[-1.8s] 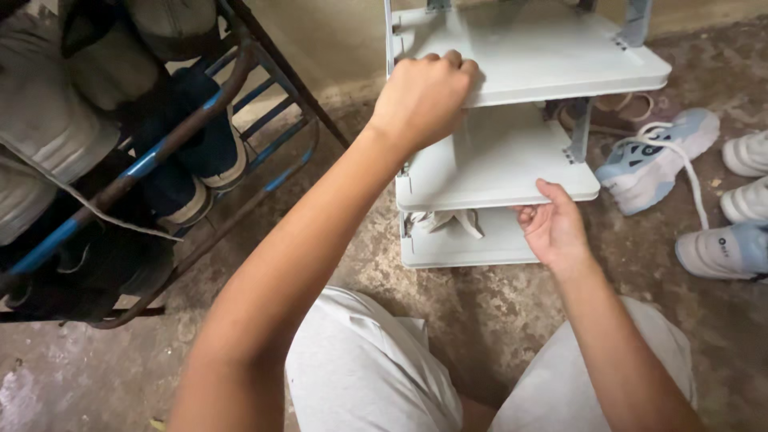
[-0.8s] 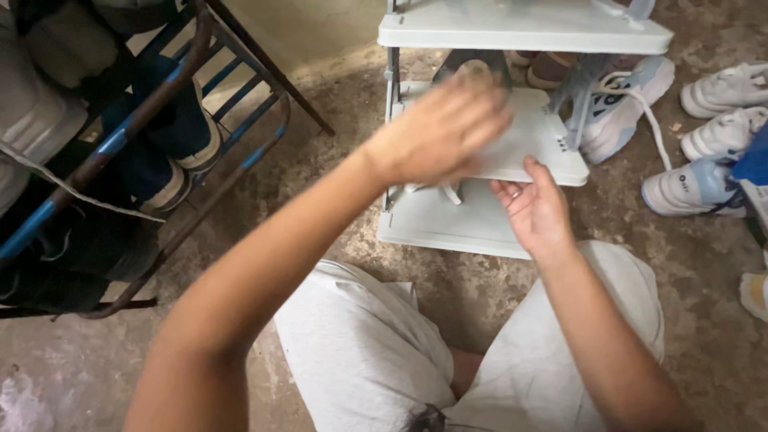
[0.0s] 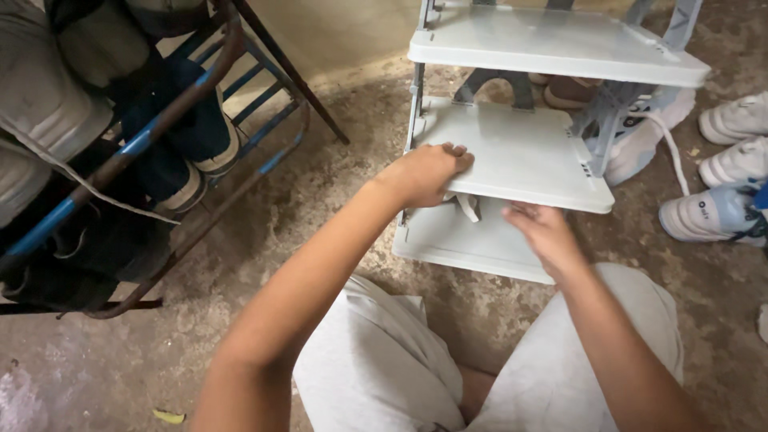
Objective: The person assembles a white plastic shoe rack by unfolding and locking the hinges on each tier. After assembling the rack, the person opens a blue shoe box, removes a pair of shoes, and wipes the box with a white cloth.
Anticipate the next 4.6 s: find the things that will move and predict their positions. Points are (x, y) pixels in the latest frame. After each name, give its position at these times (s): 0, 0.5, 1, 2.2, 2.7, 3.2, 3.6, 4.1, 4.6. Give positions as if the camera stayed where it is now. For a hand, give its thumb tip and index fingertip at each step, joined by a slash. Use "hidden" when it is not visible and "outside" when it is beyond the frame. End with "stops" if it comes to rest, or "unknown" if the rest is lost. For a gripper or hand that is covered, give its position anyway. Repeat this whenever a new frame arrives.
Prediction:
white plastic shoe rack: (522, 126) (521, 126) (522, 122) (531, 98) (522, 131) (507, 108) (510, 112) (519, 118) (505, 125)
white cloth: (464, 205) hidden hidden (464, 179) (442, 206) (469, 180) (499, 180) (443, 162) (428, 174)
left hand: (451, 187)/(468, 161) (453, 206)/(462, 172) (453, 186)/(457, 170) (465, 186)/(469, 149) (464, 181)/(465, 165) (444, 177)/(448, 156) (437, 171)/(451, 149) (464, 164)/(464, 150) (460, 166)/(460, 154)
right hand: (507, 214)/(510, 190) (450, 213)/(448, 188) (452, 209)/(452, 195) (489, 224)/(501, 190) (489, 236)/(494, 205) (483, 221)/(483, 194) (488, 213)/(491, 183) (474, 218)/(467, 203) (468, 208)/(465, 197)

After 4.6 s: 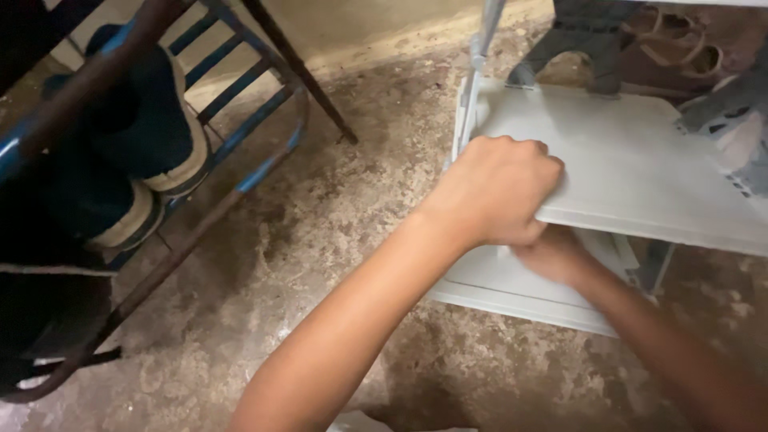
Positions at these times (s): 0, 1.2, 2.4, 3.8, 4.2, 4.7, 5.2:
white plastic shoe rack: (612, 156) (616, 177) (625, 200) (618, 203) (619, 205) (626, 209) (625, 212)
white cloth: (505, 251) (517, 245) (489, 258) hidden hidden hidden (548, 266)
left hand: (528, 209)/(530, 190) (564, 206)/(564, 174) (527, 223)/(513, 200) (549, 247)/(532, 223) (547, 239)/(529, 213) (551, 242)/(532, 216) (549, 247)/(528, 217)
right hand: (509, 239)/(505, 224) (508, 225)/(508, 197) (497, 266)/(483, 242) (490, 247)/(490, 223) (494, 250)/(489, 238) (488, 243)/(489, 212) (554, 270)/(563, 251)

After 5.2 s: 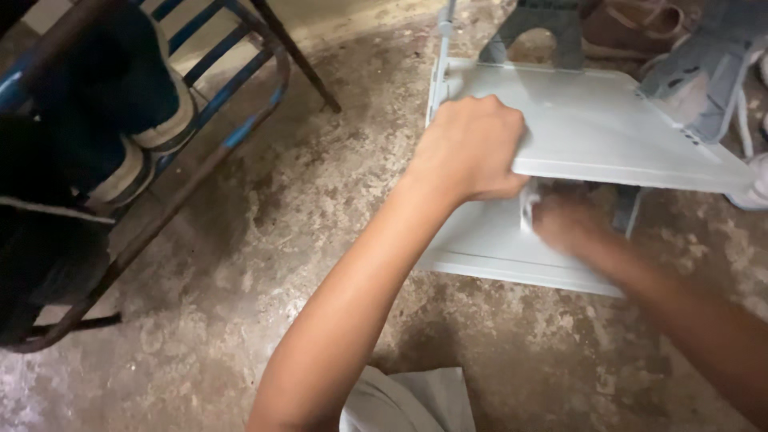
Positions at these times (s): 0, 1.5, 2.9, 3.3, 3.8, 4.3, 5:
white cloth: (529, 206) (464, 287) (502, 226) (477, 252) hidden hidden hidden
right hand: (534, 209)/(542, 192) (466, 259)/(463, 246) (511, 219)/(506, 209) (469, 232)/(465, 228) (476, 161)/(458, 143) (504, 157)/(476, 143) (435, 176)/(423, 163)

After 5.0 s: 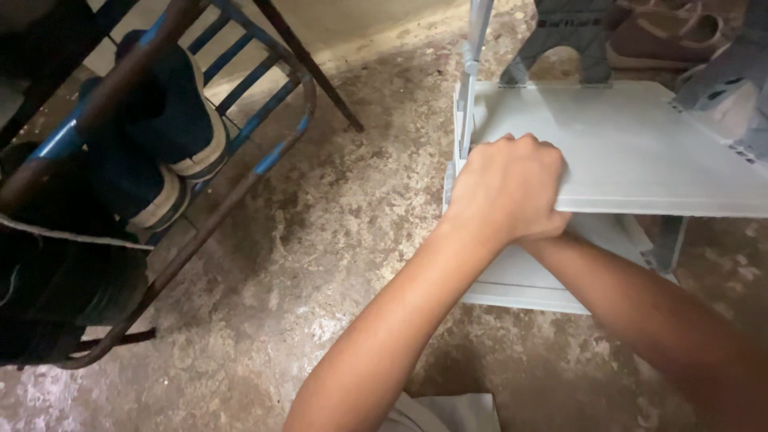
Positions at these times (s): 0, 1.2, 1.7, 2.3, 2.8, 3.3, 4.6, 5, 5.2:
white plastic shoe rack: (612, 150) (609, 156) (627, 159) (624, 162) (627, 164) (624, 162) (627, 177) (626, 170) (630, 165)
white cloth: hidden hidden (554, 260) hidden hidden (575, 236) (549, 262) (592, 239) (636, 289)
right hand: (455, 198)/(443, 184) (520, 197)/(520, 178) (468, 242)/(462, 224) (549, 183)/(556, 165) (507, 196)/(500, 174) (484, 226)/(481, 205) (469, 250)/(466, 237) (583, 242)/(573, 230) (549, 255)/(559, 249)

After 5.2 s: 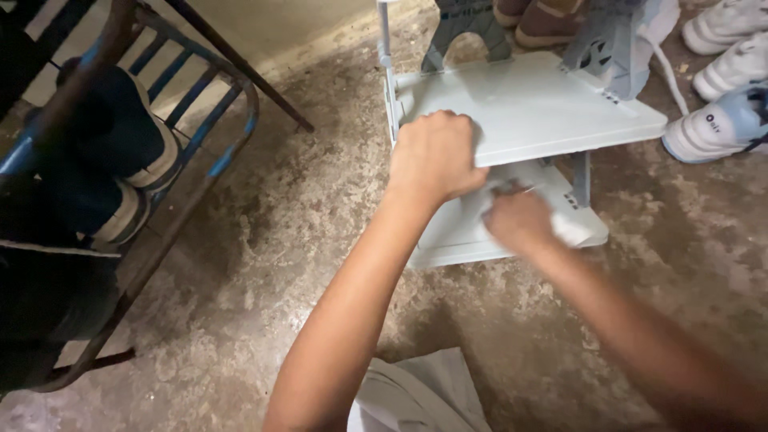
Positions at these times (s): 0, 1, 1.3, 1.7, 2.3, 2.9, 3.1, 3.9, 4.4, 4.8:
white plastic shoe rack: (522, 110) (520, 105) (517, 102) (519, 103) (515, 109) (516, 110) (517, 111) (505, 79) (506, 7) outside
white cloth: (564, 226) (429, 291) (553, 215) (456, 241) (504, 208) (552, 175) (555, 184) (566, 234) (736, 96) (736, 112)
left hand: (478, 164)/(459, 146) (482, 159)/(458, 143) (483, 158)/(458, 143) (485, 158)/(462, 146) (484, 168)/(460, 152) (485, 167)/(461, 152) (487, 167)/(462, 152) (476, 165)/(451, 133) (465, 198)/(446, 139) (488, 183)/(486, 163)
right hand: (490, 211)/(499, 205) (429, 273)/(420, 254) (558, 210)/(559, 200) (458, 229)/(455, 224) (422, 187)/(415, 168) (470, 164)/(465, 150) (444, 162)/(435, 147) (526, 211)/(500, 215) (738, 44)/outside outside

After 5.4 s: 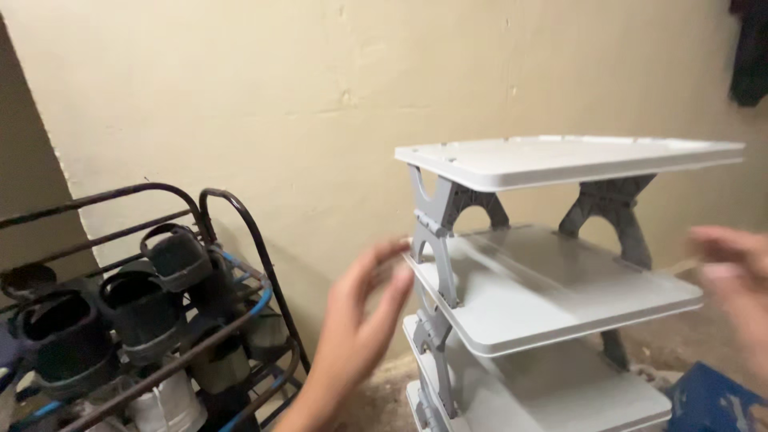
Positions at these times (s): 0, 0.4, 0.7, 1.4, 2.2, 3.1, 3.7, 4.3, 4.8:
white plastic shoe rack: (546, 306) (541, 298) (527, 314) (499, 338) (499, 351) (486, 326) (497, 319) (488, 340) (490, 349)
left hand: (404, 278)/(407, 252) (430, 202)/(440, 223) (471, 209)/(469, 229) (523, 202)/(506, 242) (520, 205)/(503, 221) (422, 213)/(418, 228) (466, 206)/(468, 217) (479, 203)/(478, 232) (479, 206)/(474, 230)
right hand: (674, 300)/(661, 273) (593, 286)/(576, 294) (627, 256)/(608, 262) (636, 171)/(581, 195) (605, 197)/(572, 217) (603, 209)/(586, 203) (612, 250)/(613, 223) (574, 185)/(543, 217) (567, 184)/(552, 220)

